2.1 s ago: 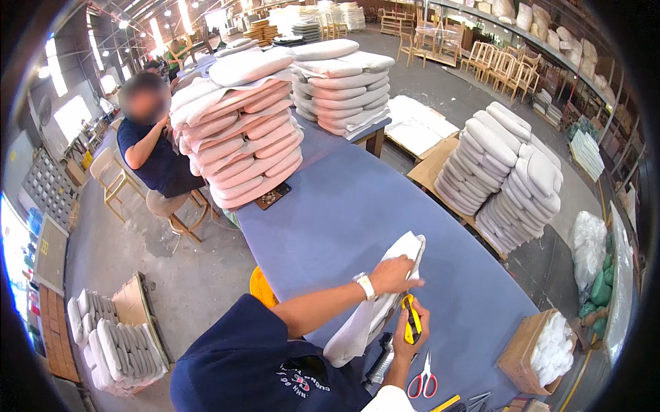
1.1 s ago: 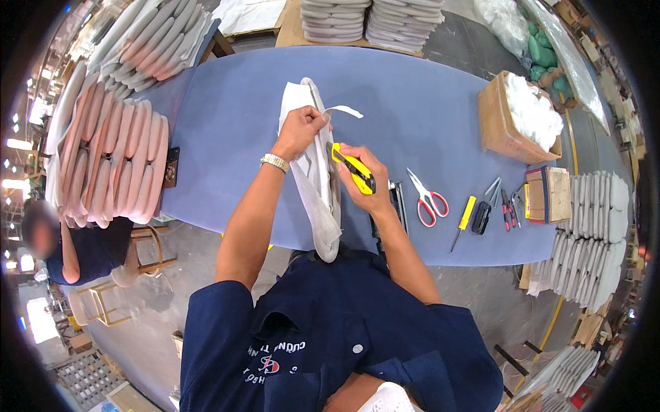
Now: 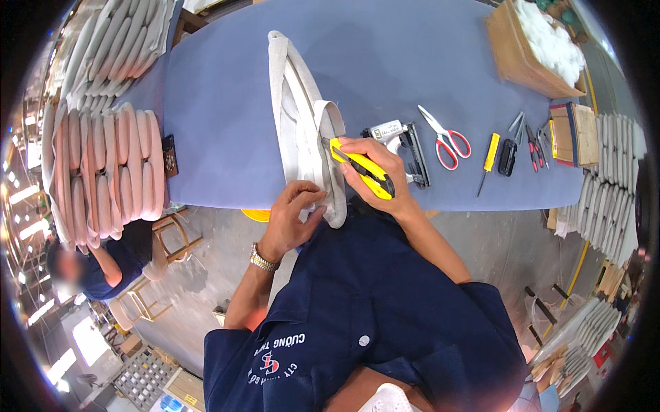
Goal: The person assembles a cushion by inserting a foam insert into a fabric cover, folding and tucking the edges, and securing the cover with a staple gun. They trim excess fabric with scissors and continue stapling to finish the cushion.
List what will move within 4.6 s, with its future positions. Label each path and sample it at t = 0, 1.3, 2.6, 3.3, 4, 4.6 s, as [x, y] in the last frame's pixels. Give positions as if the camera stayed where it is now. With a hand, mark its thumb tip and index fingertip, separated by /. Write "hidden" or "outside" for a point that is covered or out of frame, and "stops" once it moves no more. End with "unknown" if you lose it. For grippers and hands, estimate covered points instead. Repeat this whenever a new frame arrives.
light grey fabric-covered cushion: [305, 132] [317, 131] [319, 126] [350, 113] [344, 115] [349, 113]
yellow utility knife: [363, 169] [378, 211] [459, 130] [406, 130] stops
thin white fabric strip: [327, 107] [341, 108] [329, 105] [247, 195] [284, 224] hidden
left hand: [323, 205]/[322, 195] [330, 111]/[324, 122] [318, 115]/[321, 120] [264, 220]/[270, 220] [290, 222]/[293, 225] [265, 204]/[261, 209]
right hand: [346, 167]/[346, 150] [359, 204]/[362, 188] [448, 133]/[461, 120] [370, 112]/[378, 91] [351, 112]/[361, 88] [355, 113]/[368, 87]

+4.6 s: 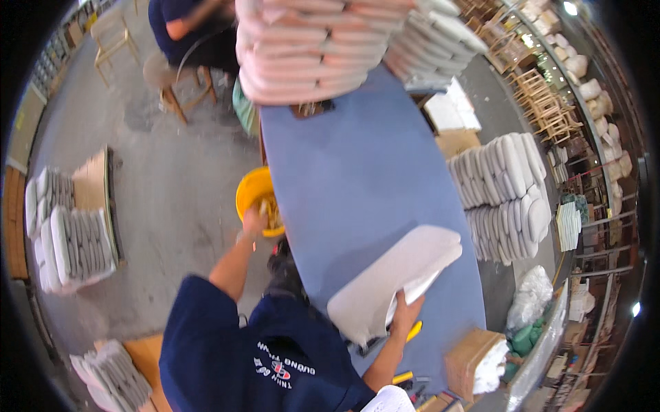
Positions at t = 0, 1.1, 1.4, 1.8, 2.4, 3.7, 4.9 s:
light grey fabric-covered cushion: [394, 283] [381, 261] [384, 269] [384, 277] [384, 272] [386, 273] [370, 291]
left hand: [268, 213]/[258, 207] [326, 249]/[316, 220] [319, 246]/[322, 223] [318, 263]/[325, 242] [329, 273]/[327, 242] [321, 269]/[338, 250] [301, 303]/[317, 266]
right hand: [400, 290]/[416, 288] [406, 271]/[409, 249] [348, 273]/[353, 251] [346, 278]/[350, 279] [332, 277]/[339, 280] [371, 299]/[373, 296] [411, 313]/[399, 307]

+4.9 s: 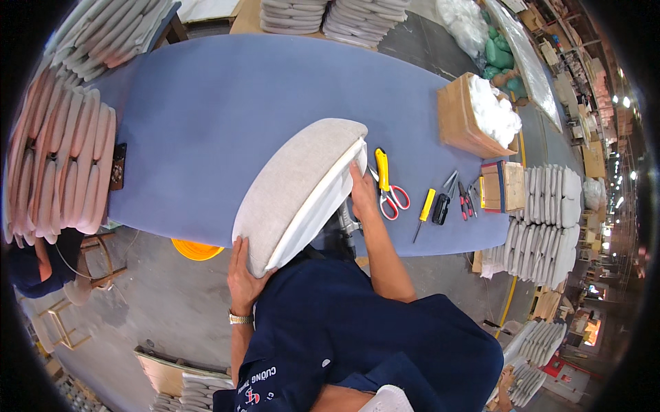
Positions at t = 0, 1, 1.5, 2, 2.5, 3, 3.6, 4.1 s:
light grey fabric-covered cushion: [299, 194] [199, 166] [253, 208] [276, 215] [295, 208] [293, 209] [294, 212] [275, 212]
left hand: [275, 269]/[243, 239] [210, 264]/[135, 261] [210, 271]/[215, 265] [311, 222]/[298, 181] [320, 164]/[317, 149] [323, 156]/[321, 144] [331, 155]/[332, 138] [268, 189]/[264, 177]
right hand: [353, 161]/[344, 166] [238, 186]/[215, 144] [244, 219]/[225, 201] [307, 139]/[307, 128] [337, 133]/[322, 128] [333, 140]/[329, 138] [339, 153]/[337, 141] [314, 138]/[318, 133]

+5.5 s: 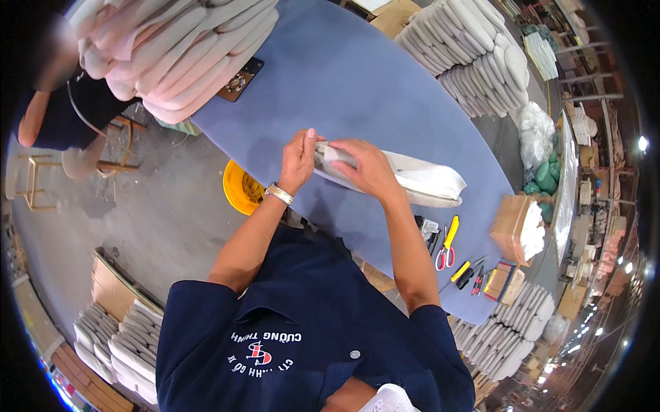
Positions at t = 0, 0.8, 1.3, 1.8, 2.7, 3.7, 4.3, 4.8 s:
light grey fabric-covered cushion: [390, 175] [376, 172] [377, 182] [375, 190] [373, 193] [370, 188] [363, 196] [355, 213]
left hand: [311, 130]/[318, 140] [318, 154]/[315, 139] [299, 156]/[305, 154] [293, 168]/[299, 166] [283, 176]/[291, 166] [317, 190]/[322, 164] [300, 203]/[319, 196] [292, 228]/[299, 188]
right hand: [336, 163]/[335, 144] [334, 159]/[337, 149] [316, 163]/[322, 154] [306, 167]/[314, 159] [295, 174]/[301, 163] [330, 197]/[328, 187] [346, 230]/[345, 223] [427, 246]/[418, 236]

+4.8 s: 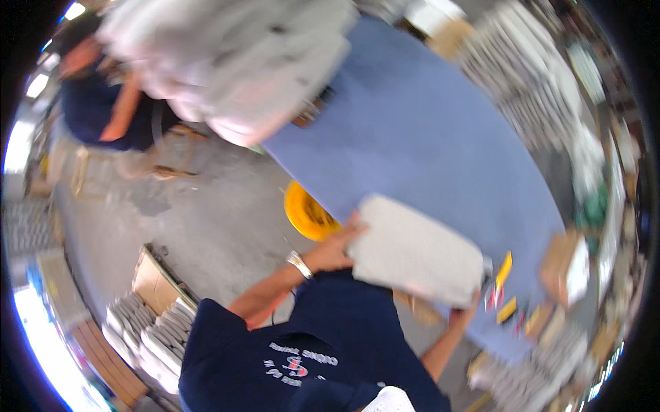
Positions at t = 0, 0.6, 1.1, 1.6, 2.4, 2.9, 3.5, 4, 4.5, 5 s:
light grey fabric-covered cushion: [417, 252] [458, 205] [416, 190] [407, 184] [411, 194] [436, 136] [323, 210] outside hidden outside
left hand: [355, 263]/[367, 225] [406, 133]/[385, 106] [419, 182]/[414, 165] [412, 185]/[409, 172] [447, 229]/[445, 203] [363, 217]/[373, 209] [221, 246]/[228, 235] [210, 349]/[193, 265] [220, 260]/[218, 245] [229, 262]/[225, 248]
right hand: [478, 289]/[471, 278] [470, 296]/[495, 279] [412, 254]/[436, 232] [420, 208]/[436, 185] [415, 222]/[399, 217] [484, 193]/[464, 171] [425, 218]/[410, 200] [389, 207]/[434, 152] unknown

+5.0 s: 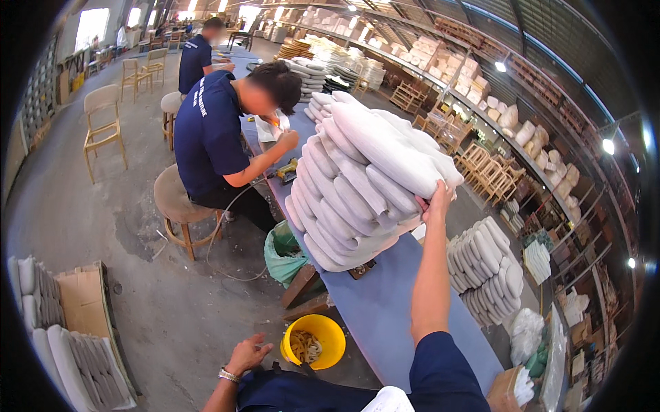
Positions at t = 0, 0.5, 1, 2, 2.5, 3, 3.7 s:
left hand: [271, 347]/[262, 335] [277, 350]/[267, 338] [294, 356]/[289, 340] [347, 340]/[345, 327] [448, 269]/[449, 255] [436, 157]/[437, 146] [431, 169]/[428, 157]
right hand: [440, 179]/[447, 183] [478, 240]/[467, 245] [459, 401]/[491, 402] [449, 273]/[448, 272] [403, 318]/[404, 313] [415, 306]/[417, 303] [410, 143]/[418, 136]

